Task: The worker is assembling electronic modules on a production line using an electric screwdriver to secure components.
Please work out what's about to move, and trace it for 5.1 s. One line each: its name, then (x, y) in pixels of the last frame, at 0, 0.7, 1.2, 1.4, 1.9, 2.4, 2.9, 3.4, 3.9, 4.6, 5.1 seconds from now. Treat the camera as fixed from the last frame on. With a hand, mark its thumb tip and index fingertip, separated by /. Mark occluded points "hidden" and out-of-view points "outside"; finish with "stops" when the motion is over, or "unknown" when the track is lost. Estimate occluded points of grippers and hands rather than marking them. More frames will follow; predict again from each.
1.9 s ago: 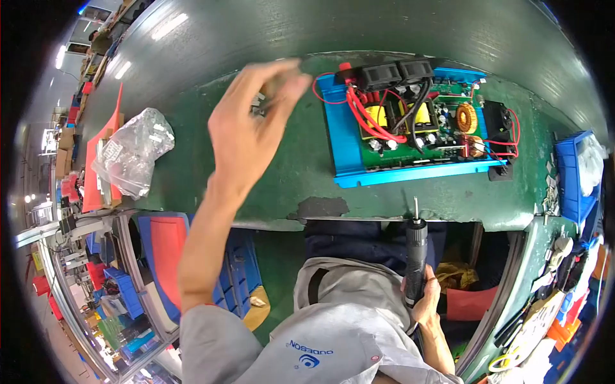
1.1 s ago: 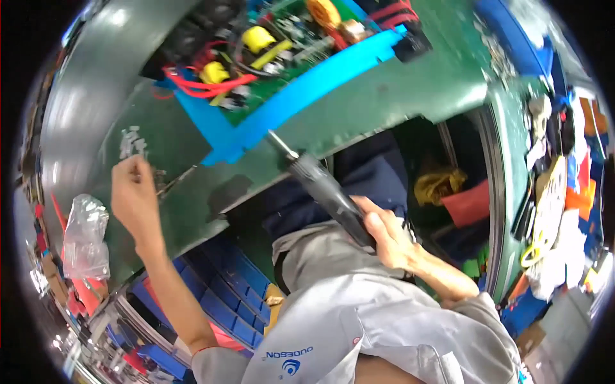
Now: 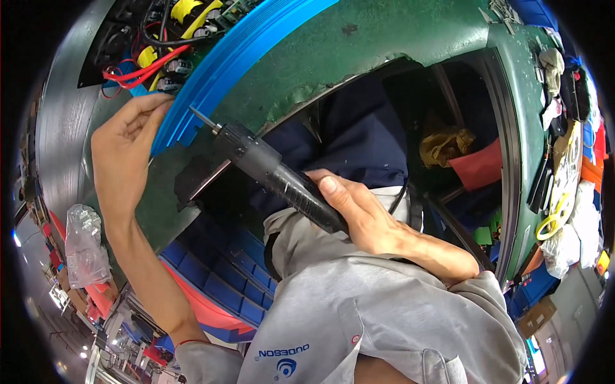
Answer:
black electric screwdriver: (277, 175) (282, 183) (278, 182) (282, 181) (288, 179) (315, 160) (300, 151) (295, 144) (301, 164) stops
left hand: (159, 110)/(164, 102) (174, 119)/(175, 108) (176, 122)/(175, 109) (169, 131)/(175, 112) (183, 159)/(182, 111) (113, 169)/(110, 168) (130, 117)/(130, 110) (158, 86)/(159, 75) (181, 98)/(175, 85) (178, 96)/(178, 84) (188, 121)/(192, 92)
right hand: (325, 177)/(296, 181) (337, 163)/(290, 216) (339, 174)/(298, 218) (342, 173)/(301, 217) (344, 165)/(297, 206) (377, 172)/(338, 181) (343, 172)/(318, 167) (332, 164)/(307, 161) (351, 167)/(314, 199) (355, 156)/(309, 195) (360, 154)/(311, 197)

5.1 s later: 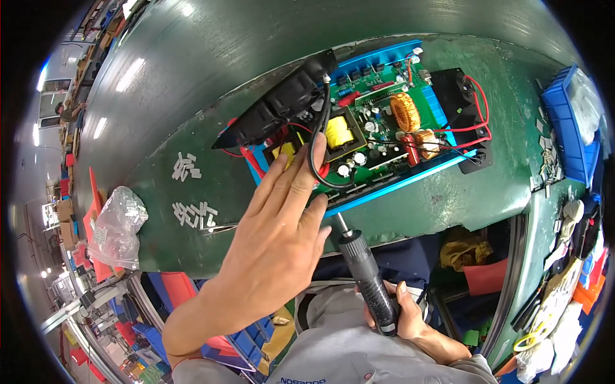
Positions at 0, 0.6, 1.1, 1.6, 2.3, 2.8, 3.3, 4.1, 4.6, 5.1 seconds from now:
blue inverter chassis with circuit board: (363, 134) (363, 134) (363, 134) (363, 134) (363, 134) (384, 153) (396, 170) (384, 160) (378, 162) (383, 158)
black electric screwdriver: (367, 278) (375, 278) (430, 282) (443, 272) (509, 160) (506, 120) stops
black end panel with two fans: (279, 101) (279, 101) (257, 146) (269, 104) (321, 183) (373, 259) (492, 225) (493, 69) (512, 127) (465, 92)
left hand: (304, 227)/(315, 206) (307, 223)/(311, 205) (182, 32)/(248, 94) (301, 13)/(314, 5) (306, 98)/(278, 114) (318, 123)/(308, 152) (326, 184)/(320, 152) (388, 229)/(362, 222) (447, 177)/(444, 174) (378, 170)/(363, 159)
right hand: (404, 280)/(354, 290) (407, 282)/(360, 291) (448, 308)/(412, 279) (461, 293)/(425, 271) (515, 202)/(523, 178) (370, 268)/(390, 209) (497, 245)/(486, 189) (498, 74)/(473, 64) (517, 123)/(500, 104) (490, 223)/(476, 201)

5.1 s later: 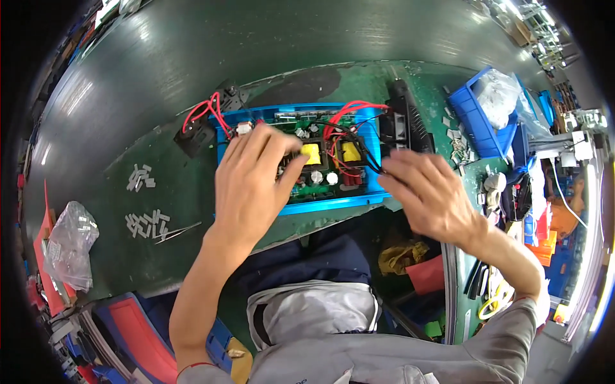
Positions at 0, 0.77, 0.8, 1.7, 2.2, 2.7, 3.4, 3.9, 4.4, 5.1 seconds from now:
blue inverter chassis with circuit board: (303, 158) (294, 151) (288, 149) (279, 147) stops
black electric screwdriver: (411, 117) (411, 117) (411, 117) (411, 117) (411, 117) (411, 117) (411, 117) (403, 127) (327, 252) (323, 239)
metal tweezers: (179, 232) (179, 232) (179, 232) (156, 258) (166, 251) (167, 251) (210, 229) (226, 199) (235, 167) (242, 167)
small metal clamp strip: hidden hidden hidden (155, 221) hidden hidden (262, 215) (275, 183) (276, 166) (280, 164)
left hand: (298, 164)/(286, 155) (279, 222)/(269, 214) (276, 222)/(265, 212) (160, 257)/(160, 251) (168, 256)/(172, 246) (168, 256)/(173, 245) (215, 231)/(210, 218) (242, 193)/(237, 187) (249, 164)/(241, 153) (257, 161)/(249, 152)
right hand: (400, 196)/(381, 177) (388, 172)/(380, 161) (385, 171)/(378, 160) (165, 216)/(163, 209) (172, 211)/(172, 202) (177, 216)/(172, 209) (271, 216)/(261, 205) (404, 163)/(421, 135) (331, 292)/(338, 265) (339, 269)/(323, 258)

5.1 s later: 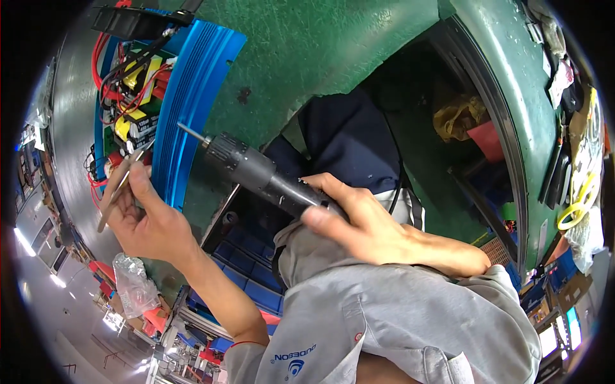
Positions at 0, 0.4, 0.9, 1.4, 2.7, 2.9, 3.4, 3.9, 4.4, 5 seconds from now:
black electric screwdriver: (269, 180) (304, 180) (306, 180) (312, 184) (364, 145) (360, 150) (292, 193) (268, 199) (266, 197) (295, 201)
metal tweezers: (122, 187) (154, 180) (170, 182) (187, 169) (160, 230) (161, 241) stops
small metal clamp strip: (148, 146) (153, 137) (160, 124) (164, 122) (164, 122) (164, 122) hidden hidden hidden hidden
small metal clamp strip: hidden hidden hidden hidden hidden hidden hidden (117, 190) (138, 173) (168, 150)
left hand: (128, 167)/(120, 166) (160, 165)/(147, 168) (169, 165)/(149, 167) (176, 168)/(154, 151) (154, 231)/(145, 226) (134, 219)/(125, 214) (107, 234)/(111, 225) (109, 202)/(112, 179) (118, 199)/(111, 191) (162, 168)/(148, 169)
right hand: (308, 214)/(300, 190) (342, 166)/(312, 204) (349, 198)/(321, 204) (339, 215)/(334, 202) (405, 148)/(364, 146) (401, 155)/(361, 149) (335, 208)/(313, 189) (310, 209)/(295, 193) (309, 189)/(288, 202) (334, 191)/(306, 214)

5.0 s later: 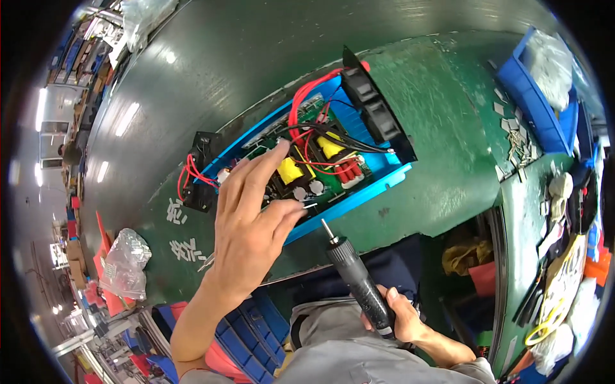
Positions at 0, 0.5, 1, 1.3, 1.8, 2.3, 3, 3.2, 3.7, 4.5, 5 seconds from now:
black electric screwdriver: (360, 284) (368, 286) (369, 287) (366, 289) (397, 271) (360, 277) (334, 281) (333, 277) (342, 288) (354, 294) (361, 288)
small metal clamp strip: (309, 206) (310, 198) (309, 198) hidden hidden hidden hidden hidden hidden (329, 187) (329, 187)
small metal clamp strip: hidden hidden hidden hidden hidden hidden (225, 197) (242, 194) (261, 202) (293, 215) hidden
left hand: (291, 214)/(284, 208) (297, 215)/(299, 205) (283, 228)/(304, 212) (295, 238)/(304, 214) (245, 216)/(241, 199) (173, 208)/(170, 202) (215, 203)/(216, 192) (233, 207)/(230, 197) (266, 218)/(261, 213) (265, 241)/(284, 224) (283, 239)/(285, 219)
right hand: (391, 286)/(352, 296) (398, 279)/(351, 305) (402, 281)/(353, 307) (395, 287)/(354, 298) (420, 276)/(385, 276) (388, 296)/(367, 285) (362, 296)/(348, 282) (362, 293)/(345, 280) (373, 282)/(333, 299) (384, 284)/(337, 310) (384, 283)/(338, 301)

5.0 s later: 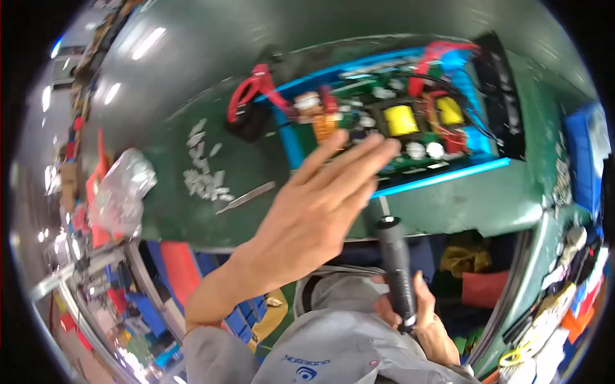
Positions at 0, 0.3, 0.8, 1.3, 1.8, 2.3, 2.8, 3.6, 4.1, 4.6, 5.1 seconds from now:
blue inverter chassis with circuit board: (386, 125) (386, 125) (386, 125) (386, 125) (386, 125) (386, 125) (386, 125) (386, 125) (386, 125) (397, 123) (439, 135)
black electric screwdriver: (396, 271) (416, 267) (377, 263) (366, 260) (365, 258) (378, 279) (374, 278) (423, 272) (427, 266) (429, 268) (466, 282)
black end panel with two fans: (500, 94) (500, 94) (500, 94) (500, 94) (500, 94) (500, 94) (500, 94) (500, 94) (500, 94) (489, 85) (408, 24)
small metal clamp strip: hidden hidden hidden (313, 157) (335, 172) (355, 186) (356, 187) hidden hidden hidden hidden
left hand: (354, 206)/(367, 185) (294, 176)/(297, 157) (187, 133)/(182, 125) (300, 167)/(301, 145) (315, 162)/(317, 151) (330, 190)/(339, 185) (327, 213)/(342, 192) (365, 198)/(358, 182) (374, 197)/(365, 182) (374, 67)/(326, 79) (403, 142)/(374, 170)
right hand: (422, 271)/(366, 278) (439, 278)/(402, 268) (401, 284)/(385, 264) (393, 279)/(374, 262) (391, 275)/(369, 260) (407, 272)/(352, 290) (405, 279)/(357, 283) (441, 295)/(414, 278) (418, 287)/(420, 277) (422, 287)/(420, 275) (431, 297)/(448, 273)

